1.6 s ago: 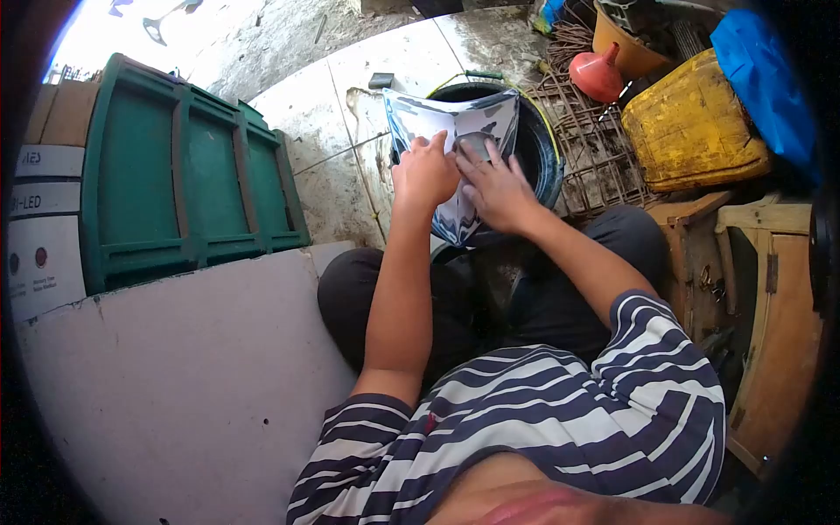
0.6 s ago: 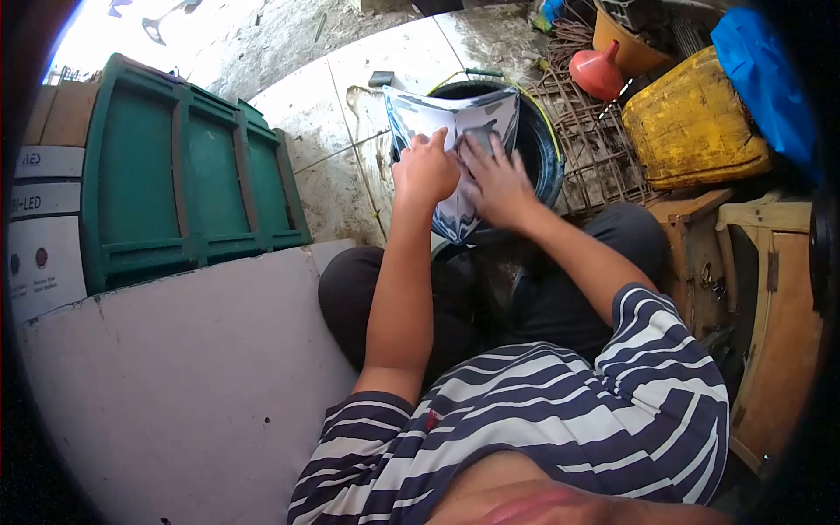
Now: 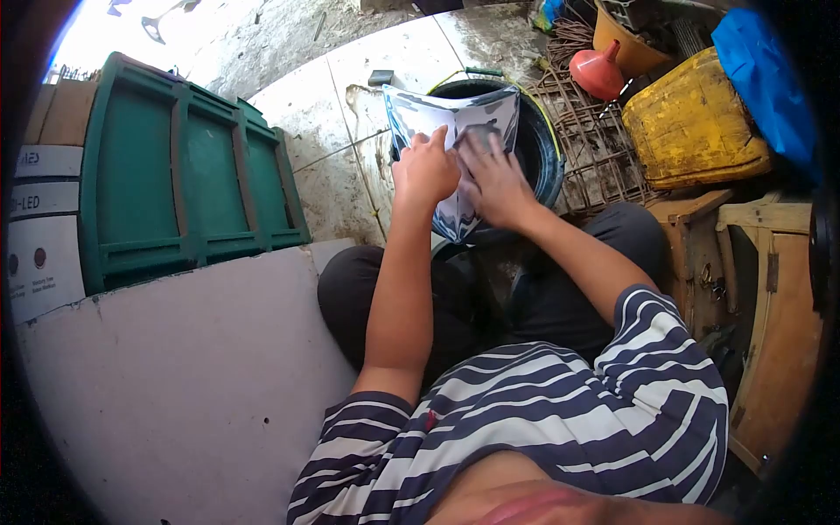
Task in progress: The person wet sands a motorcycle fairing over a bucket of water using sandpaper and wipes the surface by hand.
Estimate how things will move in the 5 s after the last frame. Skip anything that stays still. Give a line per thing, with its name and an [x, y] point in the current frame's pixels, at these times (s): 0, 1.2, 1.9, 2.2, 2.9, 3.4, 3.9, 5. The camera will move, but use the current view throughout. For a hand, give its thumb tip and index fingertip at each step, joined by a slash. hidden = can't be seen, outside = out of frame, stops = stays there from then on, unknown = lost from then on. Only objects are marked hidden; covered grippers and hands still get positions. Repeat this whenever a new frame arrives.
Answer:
gray piece of sandpaper: [482, 139] [507, 117] [487, 124] [494, 119] [472, 134] [484, 122] [458, 149] [448, 124]
left hand: [450, 151]/[441, 127] [450, 154]/[440, 129] [440, 160]/[429, 143] [441, 158]/[429, 146] [442, 158]/[431, 140] [443, 158]/[434, 138] [444, 154]/[435, 135] [413, 160]/[400, 151]
right hand: [462, 185]/[462, 144] [482, 145]/[490, 112] [471, 160]/[476, 125] [474, 153]/[473, 120] [464, 173]/[457, 142] [474, 156]/[467, 125] [454, 199]/[442, 166] [441, 154]/[435, 122]

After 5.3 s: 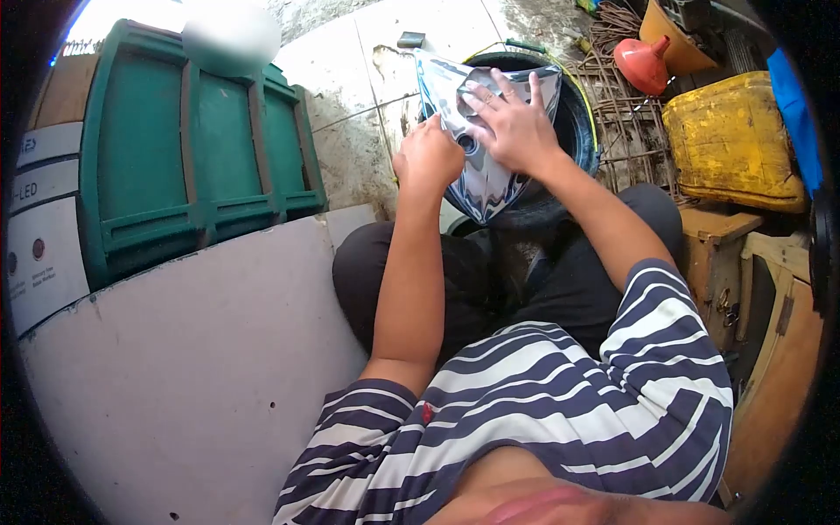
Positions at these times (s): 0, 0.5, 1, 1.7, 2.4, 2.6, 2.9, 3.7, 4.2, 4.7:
gray piece of sandpaper: [478, 94] [459, 107] [466, 97] [473, 110] [511, 104] [499, 130] [511, 120] [491, 118] [491, 118] [484, 121]
left hand: [445, 136]/[434, 119] [441, 130]/[425, 111] [450, 128]/[438, 111] [454, 131]/[438, 114] [457, 121]/[447, 97] [460, 118]/[452, 93] [464, 119]/[458, 94] [464, 129]/[462, 103] stops
right hand: [469, 130]/[467, 93] [454, 139]/[452, 102] [462, 132]/[452, 106] [479, 136]/[471, 109] [488, 150]/[505, 104] [473, 189]/[488, 132] [484, 168]/[503, 120] [482, 174]/[484, 120] [477, 168]/[478, 122] [477, 174]/[472, 130]

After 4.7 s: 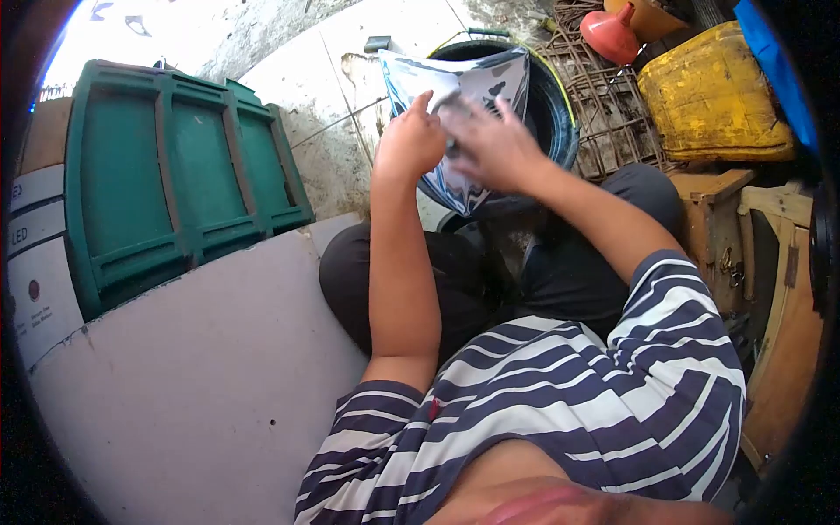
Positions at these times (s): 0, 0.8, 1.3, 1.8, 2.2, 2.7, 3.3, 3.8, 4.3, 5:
gray piece of sandpaper: [454, 112] [450, 104] [437, 103] [430, 119] [446, 102] [450, 101] [465, 81] [450, 115] [479, 92] [464, 126]
left hand: [431, 117]/[426, 95] [405, 113]/[391, 89] [406, 119]/[393, 95] [404, 115]/[387, 93] [403, 113]/[388, 93] [405, 115]/[392, 92] [409, 113]/[392, 89] [415, 122]/[413, 95] [420, 119]/[419, 100] [423, 121]/[420, 104]
right hand: [454, 166]/[443, 122] [444, 153]/[438, 114] [431, 160]/[424, 117] [425, 178]/[420, 134] [444, 154]/[441, 108] [443, 155]/[433, 109] [456, 137]/[450, 92] [451, 168]/[452, 112] [463, 162]/[469, 101] [453, 202]/[462, 134]

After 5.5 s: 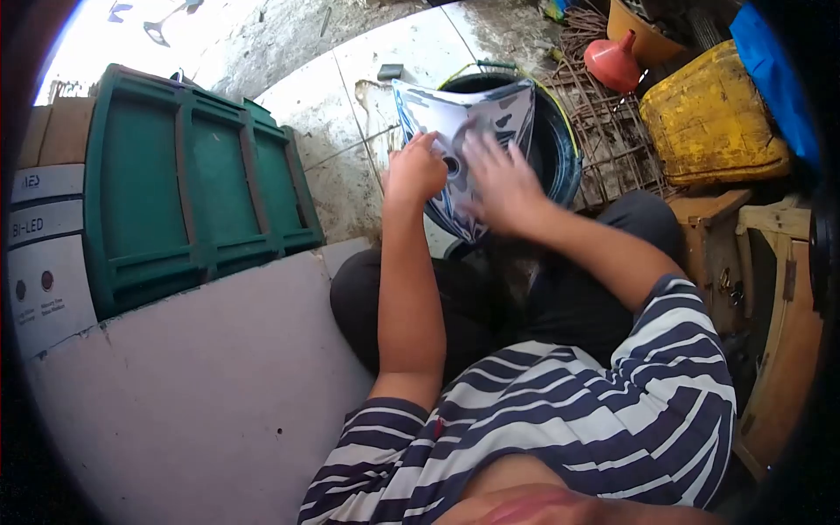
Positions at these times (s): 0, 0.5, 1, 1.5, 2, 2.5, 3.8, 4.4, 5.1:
gray piece of sandpaper: [472, 135] [463, 172] [472, 137] [466, 167] [469, 140] [469, 165] [464, 163] [470, 141] [482, 119]
right hand: [459, 204]/[470, 146] [465, 253]/[456, 194] [470, 198]/[466, 140] [475, 243]/[463, 183] [475, 205]/[468, 151] [481, 240]/[464, 181] [467, 241]/[462, 180] [465, 209]/[464, 151] [462, 172]/[484, 119]

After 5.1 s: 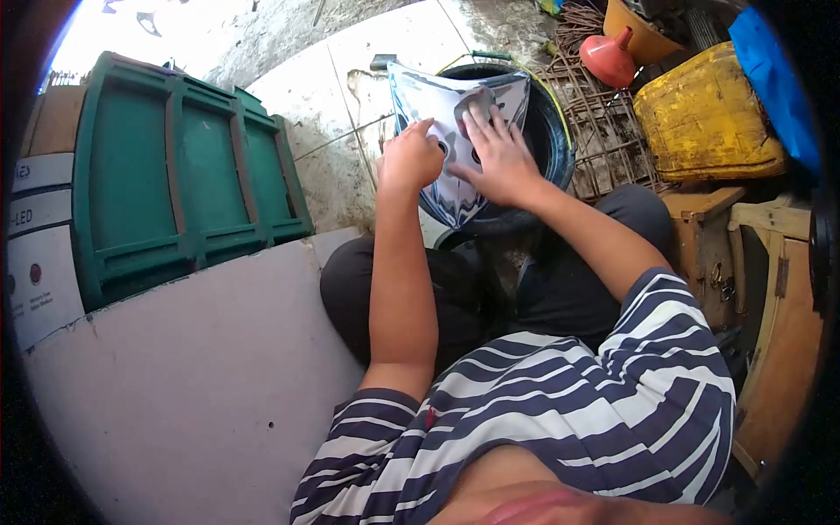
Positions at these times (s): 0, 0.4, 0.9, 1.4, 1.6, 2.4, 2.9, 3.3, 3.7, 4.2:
white and blue patterned motorcycle fairing: [458, 136] [464, 143] [472, 149] stops
gray piece of sandpaper: [476, 109] [497, 84] [483, 90] [507, 83] [478, 92] [514, 85] [502, 83] [517, 81] [489, 93] [520, 82]
left hand: [430, 136]/[430, 121] [437, 144]/[432, 131] [439, 138]/[435, 134] [436, 136]/[425, 110] [437, 131]/[424, 104] [448, 136]/[438, 105] [442, 137]/[433, 106] [444, 134]/[432, 104] [445, 132]/[436, 102] [446, 142]/[436, 112]
right hand: [455, 161]/[478, 109] [474, 118]/[496, 81] [464, 132]/[479, 90] [482, 104]/[501, 77] [464, 137]/[478, 95] [483, 116]/[506, 81] [493, 102]/[501, 82] [513, 100]/[510, 72] [490, 125]/[488, 97] [509, 96]/[517, 78]

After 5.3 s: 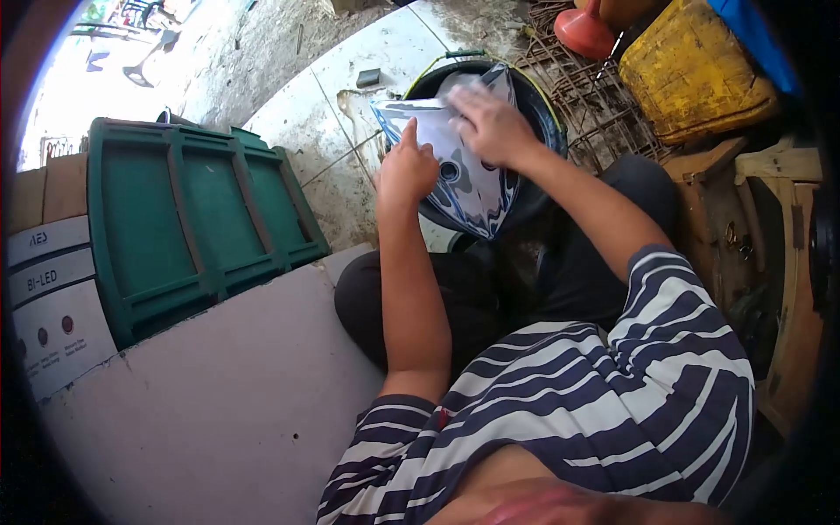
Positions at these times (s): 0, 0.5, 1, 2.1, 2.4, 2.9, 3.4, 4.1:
gray piece of sandpaper: [458, 88] [497, 73] [462, 87] [507, 73] [506, 71] [459, 91] [489, 73] [461, 88]
right hand: [453, 119]/[452, 94] [475, 88]/[495, 73] [459, 113]/[462, 90] [492, 92]/[499, 74] [489, 89]/[502, 67] [459, 121]/[466, 94] [471, 105]/[484, 79] [456, 122]/[459, 89]

